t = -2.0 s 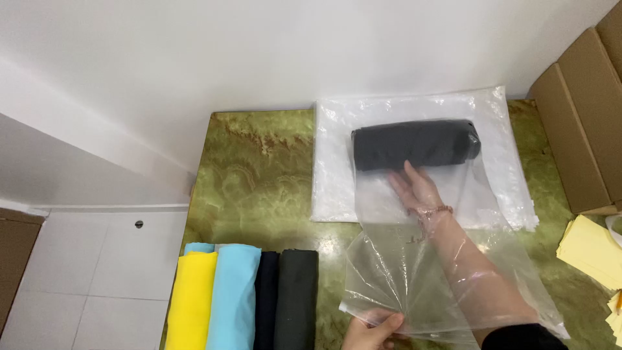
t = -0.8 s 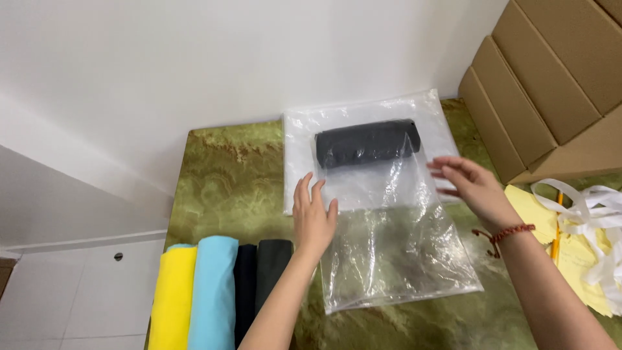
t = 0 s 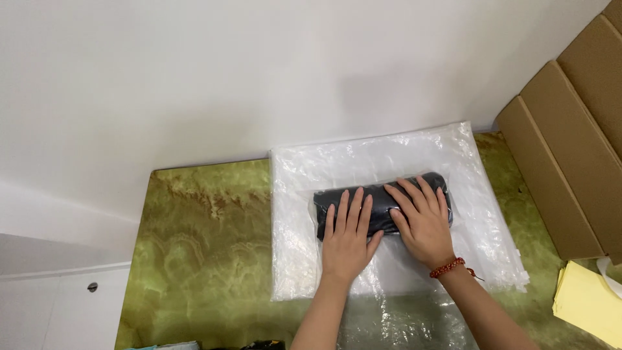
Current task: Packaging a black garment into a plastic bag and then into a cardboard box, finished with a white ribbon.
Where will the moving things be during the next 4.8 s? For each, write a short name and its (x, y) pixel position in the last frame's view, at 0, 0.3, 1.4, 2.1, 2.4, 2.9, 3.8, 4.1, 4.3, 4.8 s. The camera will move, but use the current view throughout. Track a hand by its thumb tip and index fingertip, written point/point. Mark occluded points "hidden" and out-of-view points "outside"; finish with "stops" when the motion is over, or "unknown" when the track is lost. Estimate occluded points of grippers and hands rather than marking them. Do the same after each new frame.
rolled black garment: (381, 207) (382, 208) (386, 212) (388, 223) (388, 241) (391, 240) (397, 262) stops
clear plastic zip bag: (394, 272) (395, 275) (405, 305) (399, 311) (397, 330) (404, 323) outside outside outside outside
left hand: (384, 229)/(372, 196) (381, 232)/(373, 202) (321, 273)/(307, 255) (301, 294)/(309, 302) (305, 319)/(307, 318) (313, 282)/(313, 279) (408, 345)/(404, 309) outside/(385, 317) outside/(381, 317) outside/(354, 326)
right hand: (393, 209)/(387, 187) (392, 213)/(391, 186) (488, 273)/(486, 260) (517, 323)/(511, 323) outside (487, 289)/(474, 297) (497, 326)/(501, 336) (470, 335)/(477, 325) (390, 347)/(395, 315) (440, 349)/(461, 314)

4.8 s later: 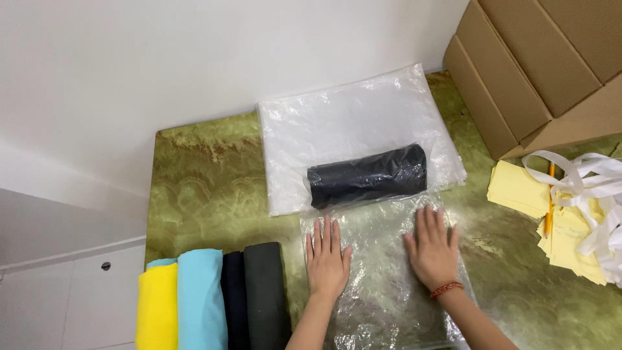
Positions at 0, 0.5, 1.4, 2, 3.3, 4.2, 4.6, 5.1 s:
rolled black garment: (367, 177) (367, 177) (367, 177) (367, 177) (367, 177) (367, 177) (365, 164) (381, 223)
clear plastic zip bag: (381, 251) (377, 249) (392, 275) (399, 281) (385, 258) (370, 208) (377, 173) (387, 257)
left hand: (351, 246)/(335, 221) (343, 296)/(333, 269) (328, 330)/(333, 323) (350, 310)/(349, 314) (306, 274)/(312, 276) (285, 197)/(287, 198) (280, 165)/(283, 170) (314, 309)/(319, 312)
right hand: (402, 234)/(419, 208) (422, 275)/(427, 246) (345, 326)/(338, 313) (359, 308)/(356, 300) (486, 262)/(481, 256) (458, 179)/(456, 185) (477, 148)/(480, 154) (471, 278)/(469, 300)

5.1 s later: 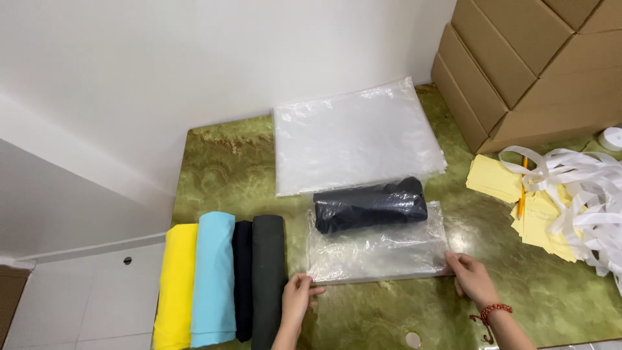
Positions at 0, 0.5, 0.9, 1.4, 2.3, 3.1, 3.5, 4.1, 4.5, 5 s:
rolled black garment: (370, 205) (371, 208) (371, 208) (378, 211) (391, 267) (399, 287) (402, 282) stops
clear plastic zip bag: (374, 233) (379, 238) (377, 234) (378, 231) (397, 277) (400, 283) (399, 281) (393, 254) hidden hidden
left hand: (309, 277)/(313, 280) (317, 274)/(306, 269) (315, 215)/(310, 215) (318, 209)/(318, 218) (335, 242)/(335, 248) (342, 255)/(332, 249) (325, 249)/(321, 253) (321, 236)/(319, 234) (373, 122)/(373, 110) unknown
right hand: (447, 252)/(446, 273) (458, 247)/(461, 245) (448, 184)/(437, 192) (422, 188)/(423, 194) (437, 229)/(441, 239) (446, 252)/(446, 258) (464, 255)/(471, 263) (458, 238)/(454, 247) outside/(609, 69) unknown

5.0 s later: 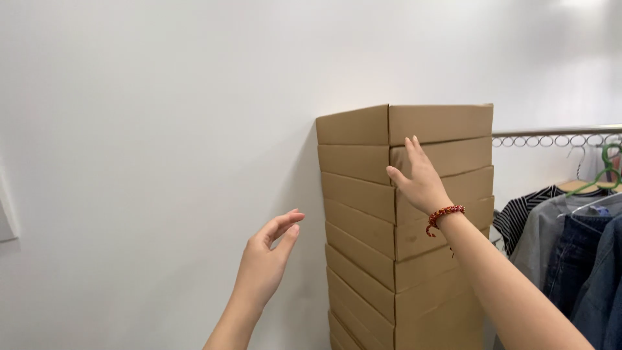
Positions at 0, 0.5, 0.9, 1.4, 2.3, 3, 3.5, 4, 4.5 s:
brown cardboard mailer box: (403, 123) (399, 117) (400, 124) (401, 119) (276, 214) outside outside outside outside
left hand: (295, 228)/(306, 220) (278, 191)/(292, 185) (276, 159)/(279, 138) (246, 119)/(240, 100) (218, 281)/(177, 237) outside outside outside outside
right hand: (390, 169)/(408, 139) (379, 144)/(395, 117) (379, 141)/(389, 96) (393, 141)/(390, 98) (272, 290)/(274, 275) outside outside outside (272, 323)/(265, 292)

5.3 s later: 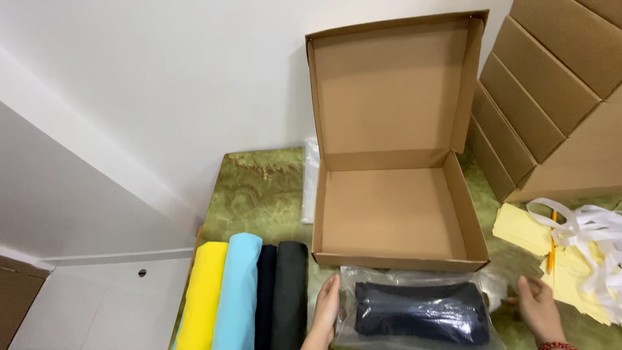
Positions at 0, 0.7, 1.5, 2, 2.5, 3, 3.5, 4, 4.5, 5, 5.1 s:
rolled black garment: (420, 311) (425, 334) (416, 254) (395, 217) (393, 219) (393, 218) (393, 218) (393, 218) (393, 218) hidden hidden
clear plastic zip bag: (418, 308) (426, 337) (415, 249) (394, 213) (392, 218) (390, 219) (390, 219) (390, 219) (390, 219) hidden hidden
brown cardboard mailer box: (392, 185) (392, 185) (392, 185) (392, 185) (392, 185) (395, 177) (397, 180) (405, 188) (407, 213) (401, 212) (399, 211)
left hand: (337, 278)/(336, 275) (370, 312)/(347, 300) (352, 258)/(344, 229) (354, 217)/(340, 204) (351, 217)/(337, 211) (333, 210)/(334, 200) (318, 179)/(301, 157) (319, 177)/(293, 151) (303, 223)/(294, 186) (316, 232)/(320, 224) (319, 240)/(322, 231)
right hand: (520, 276)/(529, 278) (479, 343)/(471, 318) (484, 265)/(483, 232) (431, 211)/(450, 194) (432, 197)/(454, 177) (450, 141)/(468, 121) (459, 159)/(468, 150) (503, 172)/(522, 162) (539, 228)/(518, 198) (498, 267)/(489, 260) (492, 271)/(483, 263)

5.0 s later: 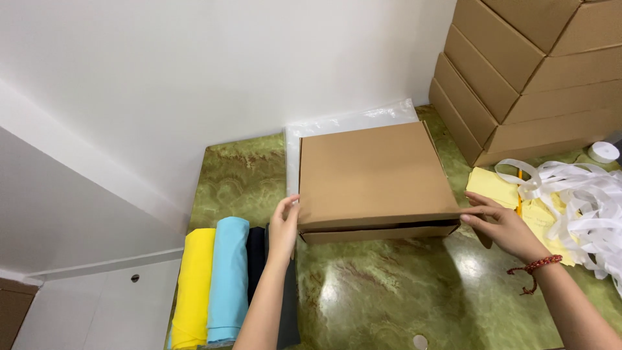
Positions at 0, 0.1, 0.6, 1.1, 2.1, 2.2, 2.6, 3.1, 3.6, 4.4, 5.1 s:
brown cardboard mailer box: (376, 181) (375, 180) (373, 180) (379, 163) (374, 101) (373, 100) (372, 99) (371, 102) (374, 131) (378, 192) (389, 230)
left hand: (296, 206)/(300, 198) (301, 214)/(303, 207) (304, 233)/(311, 221) (273, 187)/(287, 175) (269, 104)/(270, 101) (269, 104)/(272, 102) (271, 105)/(273, 101) (289, 112)/(279, 102) (294, 147)/(283, 141) (297, 213)/(306, 219) (404, 228)/(403, 215)
right hand: (464, 218)/(457, 214) (460, 223)/(453, 218) (453, 235)/(440, 223) (474, 189)/(474, 156) (482, 63)/(465, 61) (480, 63)/(469, 56) (477, 62)/(464, 57) (458, 86)/(454, 71) (450, 119)/(449, 123) (459, 213)/(456, 206) (511, 253)/(509, 243)

